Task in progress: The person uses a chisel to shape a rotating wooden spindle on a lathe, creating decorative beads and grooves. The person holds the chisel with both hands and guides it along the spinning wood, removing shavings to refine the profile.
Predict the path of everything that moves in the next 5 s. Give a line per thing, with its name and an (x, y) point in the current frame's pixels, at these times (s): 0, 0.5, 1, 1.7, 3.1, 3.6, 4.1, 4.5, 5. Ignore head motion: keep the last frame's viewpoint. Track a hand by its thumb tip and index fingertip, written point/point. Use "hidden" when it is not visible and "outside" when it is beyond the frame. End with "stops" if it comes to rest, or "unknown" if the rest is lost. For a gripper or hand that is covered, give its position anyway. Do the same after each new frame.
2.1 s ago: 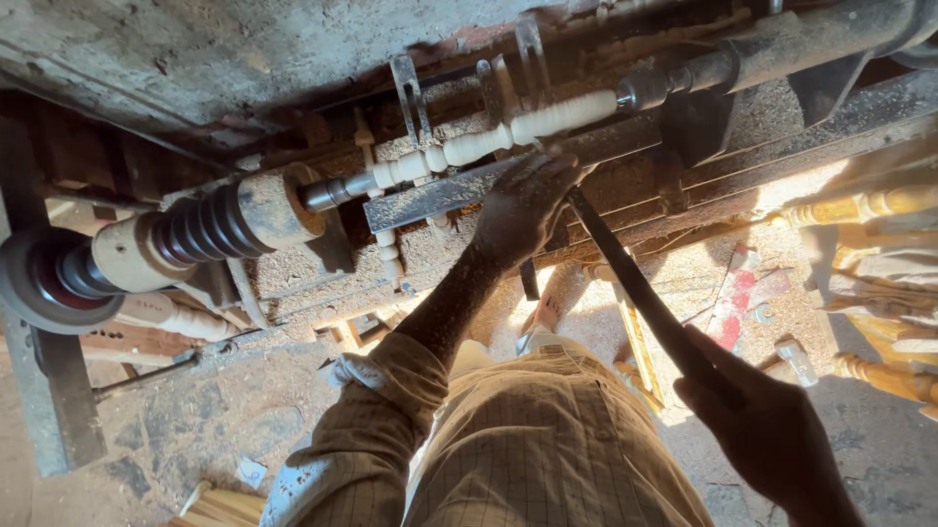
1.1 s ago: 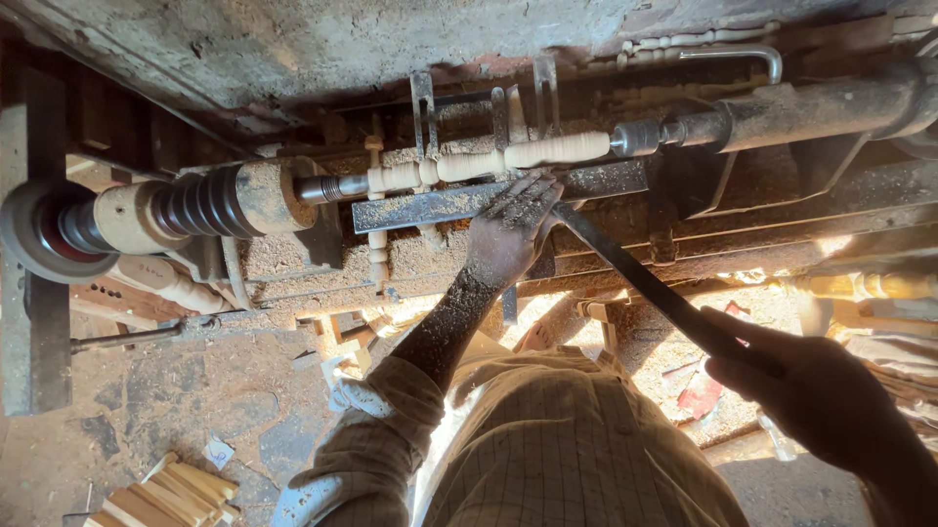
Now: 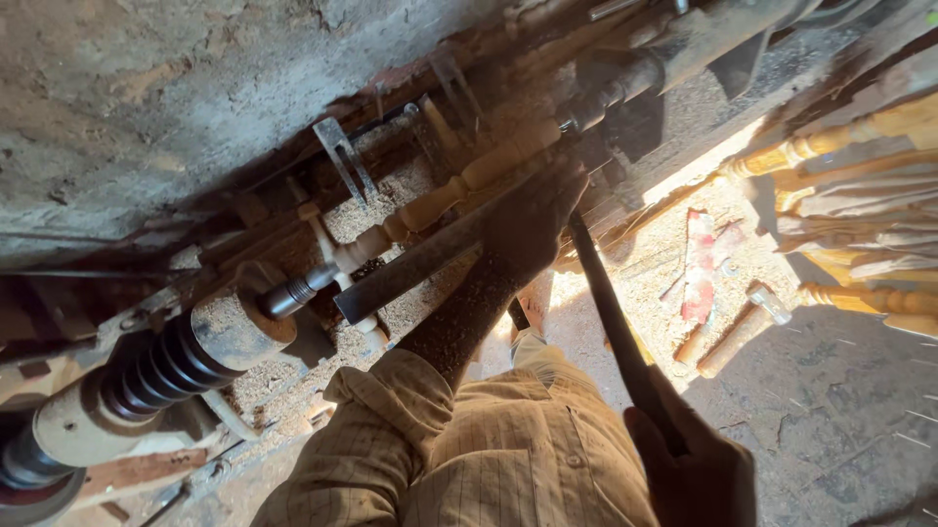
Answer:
long narrow turning chisel: (613, 315) (630, 297) (703, 211) (616, 310) (607, 305) (598, 315) (682, 242) (661, 273) (608, 309)
left hand: (566, 196)/(581, 176) (572, 194)/(586, 174) (580, 189)/(576, 166) (551, 209)/(571, 181) (544, 221)/(548, 197) (563, 209)/(571, 194) (557, 202)/(559, 184) (564, 204)/(569, 182) (578, 197)/(572, 181)
right hand: (629, 413)/(661, 373) (658, 407)/(684, 349) (791, 261)/(774, 233) (646, 416)/(669, 364) (670, 415)/(681, 369) (618, 435)/(648, 378) (783, 306)/(772, 264) (750, 368)/(745, 316) (628, 422)/(653, 370)

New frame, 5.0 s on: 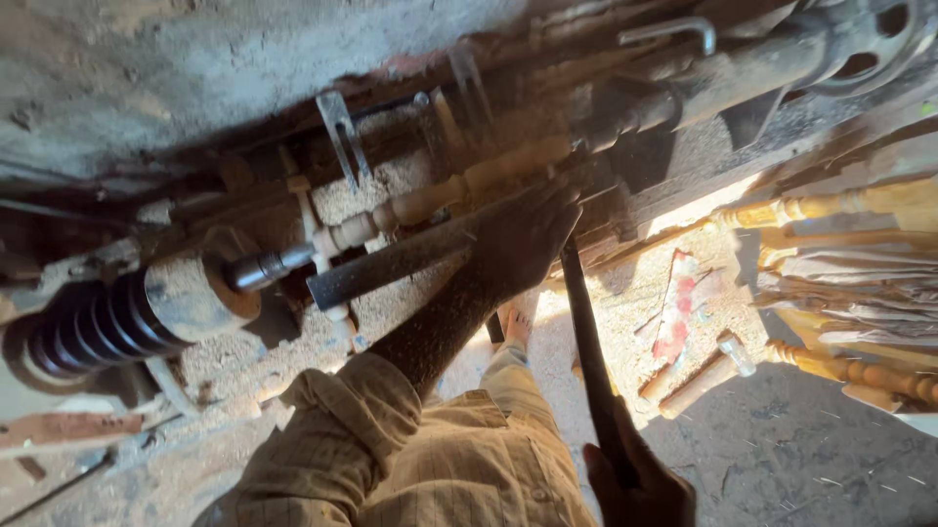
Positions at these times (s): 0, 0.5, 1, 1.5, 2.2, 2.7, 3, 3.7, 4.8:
long narrow turning chisel: (588, 337) (680, 289) (647, 303) (585, 347) (692, 231) (616, 334) (581, 346) (699, 256) (608, 347)
left hand: (577, 219)/(574, 202) (565, 213)/(582, 195) (567, 227)/(573, 202) (581, 224)/(582, 202) (565, 217)/(572, 191) (565, 224)/(578, 202) (581, 221)/(585, 206) (574, 215)/(584, 190) (562, 236)/(567, 222)
right hand: (589, 455)/(622, 405) (764, 379)/(748, 325) (736, 402)/(735, 353) (584, 469)/(625, 415) (777, 352)/(757, 312) (657, 468)/(676, 415) (578, 457)/(619, 406) (782, 330)/(761, 281) (629, 464)/(652, 405)

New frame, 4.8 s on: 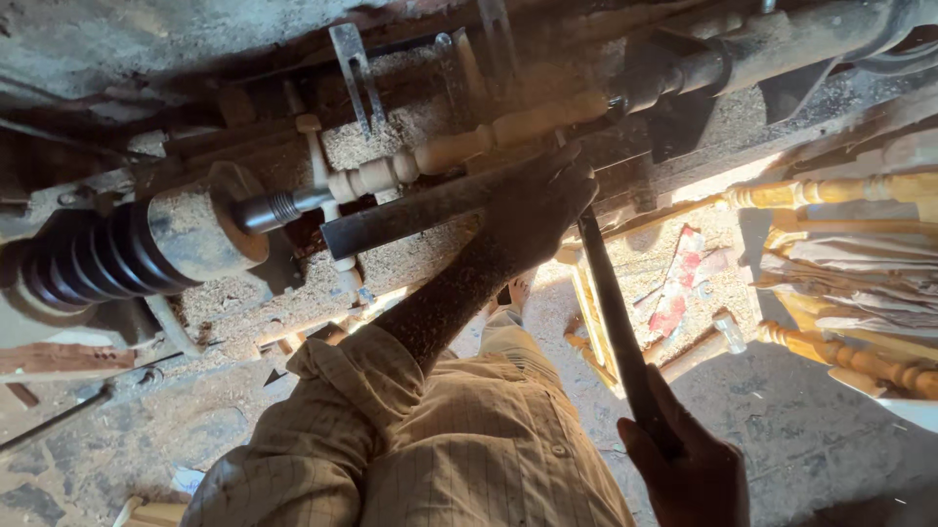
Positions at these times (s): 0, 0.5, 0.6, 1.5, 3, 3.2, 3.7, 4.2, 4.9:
long narrow turning chisel: (617, 315) (680, 237) (678, 229) (577, 312) (656, 293) (682, 267) (706, 248) (616, 303) (640, 291)
left hand: (581, 199)/(588, 185) (571, 190)/(577, 167) (571, 185)/(575, 163) (561, 185)/(582, 164) (586, 187)/(600, 170) (580, 185)/(599, 162) (605, 173)/(615, 146) (589, 188)/(608, 164) (583, 185)/(601, 163)
right hand: (626, 428)/(655, 374) (749, 305)/(725, 251) (780, 301)/(766, 256) (563, 418)/(604, 368) (692, 407)/(714, 349) (748, 369)/(748, 313) (779, 346)/(773, 299) (618, 423)/(652, 367) (665, 411)/(690, 354)

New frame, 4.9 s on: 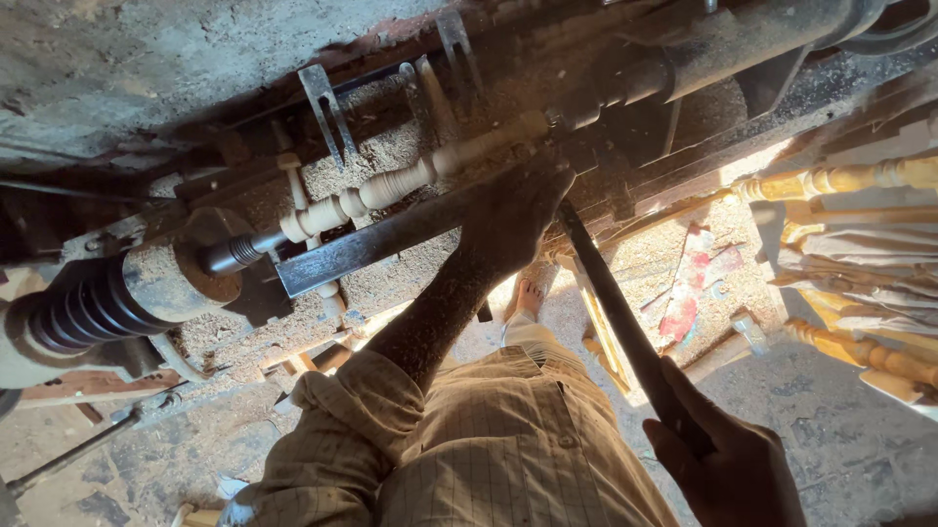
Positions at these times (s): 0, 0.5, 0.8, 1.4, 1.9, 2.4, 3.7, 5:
long narrow turning chisel: (616, 305) (673, 248) (660, 232) (634, 262) (616, 288) (611, 302) (590, 304) (573, 320)
left hand: (553, 199)/(567, 176) (544, 188)/(557, 160) (523, 214)/(522, 164) (510, 198)/(530, 164) (546, 185)/(557, 160) (543, 192)/(554, 175) (494, 216)/(511, 192) (524, 206)/(529, 198)
right hand: (645, 428)/(673, 367) (750, 323)/(742, 271) (740, 292)/(717, 237) (709, 350)/(705, 287) (659, 401)/(683, 348) (650, 417)/(672, 358) (655, 410)/(663, 341) (595, 433)/(622, 370)

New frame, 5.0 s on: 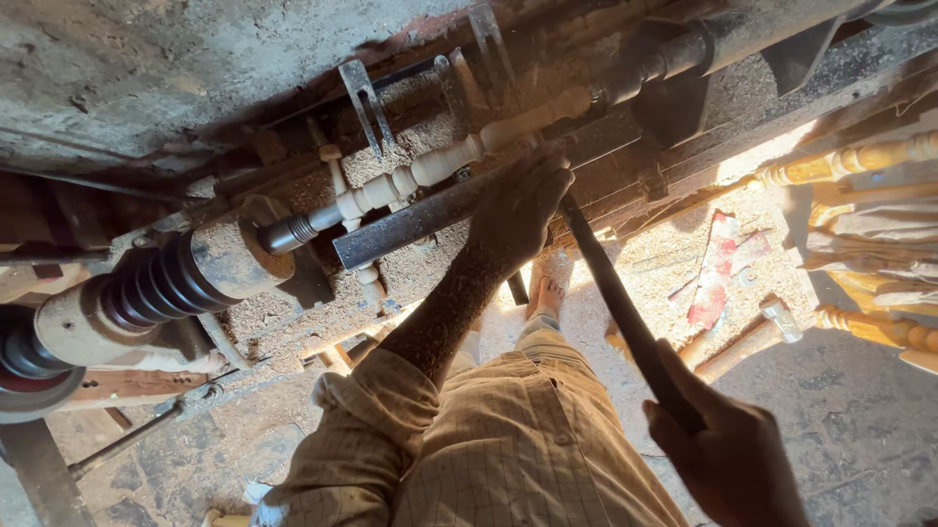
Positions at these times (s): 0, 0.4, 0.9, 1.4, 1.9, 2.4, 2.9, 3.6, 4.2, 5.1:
long narrow turning chisel: (616, 296) (675, 251) (701, 221) (667, 280) (623, 298) (597, 302) (641, 289) (714, 197) (635, 279) (698, 230)
left hand: (561, 188)/(567, 179) (552, 177)/(566, 158) (576, 170)/(579, 145) (574, 187)/(591, 152) (586, 182)/(605, 157) (602, 180)/(610, 157) (598, 180)/(613, 156) (589, 171)/(587, 136) (578, 181)/(589, 149) (587, 165)/(591, 146)
right hand: (644, 406)/(667, 344) (762, 337)/(747, 281) (777, 287)/(755, 227) (718, 391)/(738, 333) (622, 405)/(666, 351) (577, 398)/(629, 350) (651, 408)/(688, 345) (801, 258)/(773, 216) (668, 395)/(685, 317) (780, 316)/(765, 251)

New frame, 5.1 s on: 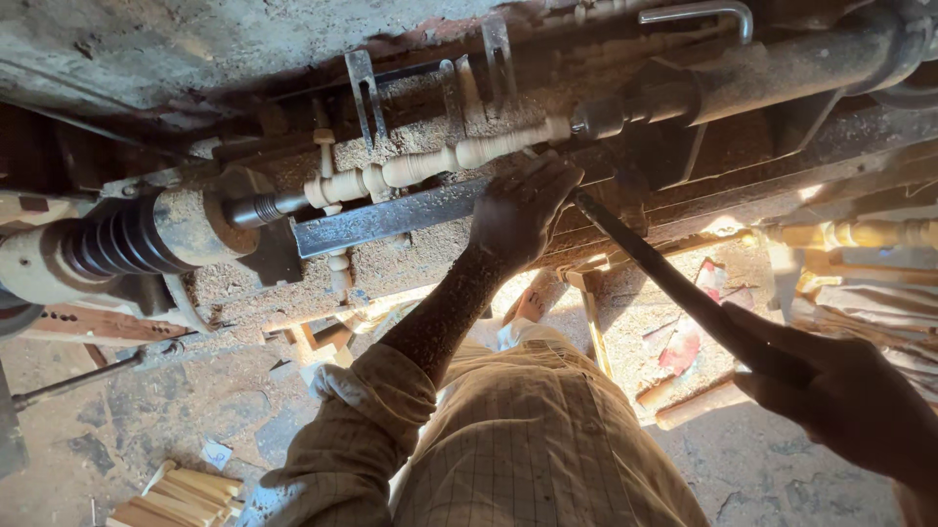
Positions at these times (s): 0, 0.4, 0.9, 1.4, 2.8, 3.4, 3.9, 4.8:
long narrow turning chisel: (667, 278) (658, 242) (666, 268) (619, 308) (567, 322) (613, 374) (574, 202) (581, 210)
left hand: (570, 193)/(576, 176) (533, 194)/(543, 164) (546, 195)/(571, 166) (540, 210)/(564, 182) (564, 207)/(583, 180) (470, 294)/(479, 257) (326, 391)/(330, 391) (276, 378)/(294, 370)
right hand: (732, 378)/(733, 310) (751, 327)/(735, 274) (753, 369)/(751, 310) (660, 430)/(680, 351) (548, 434)/(599, 378) (632, 506)/(652, 451) (561, 243)/(581, 207) (605, 211)/(611, 207)

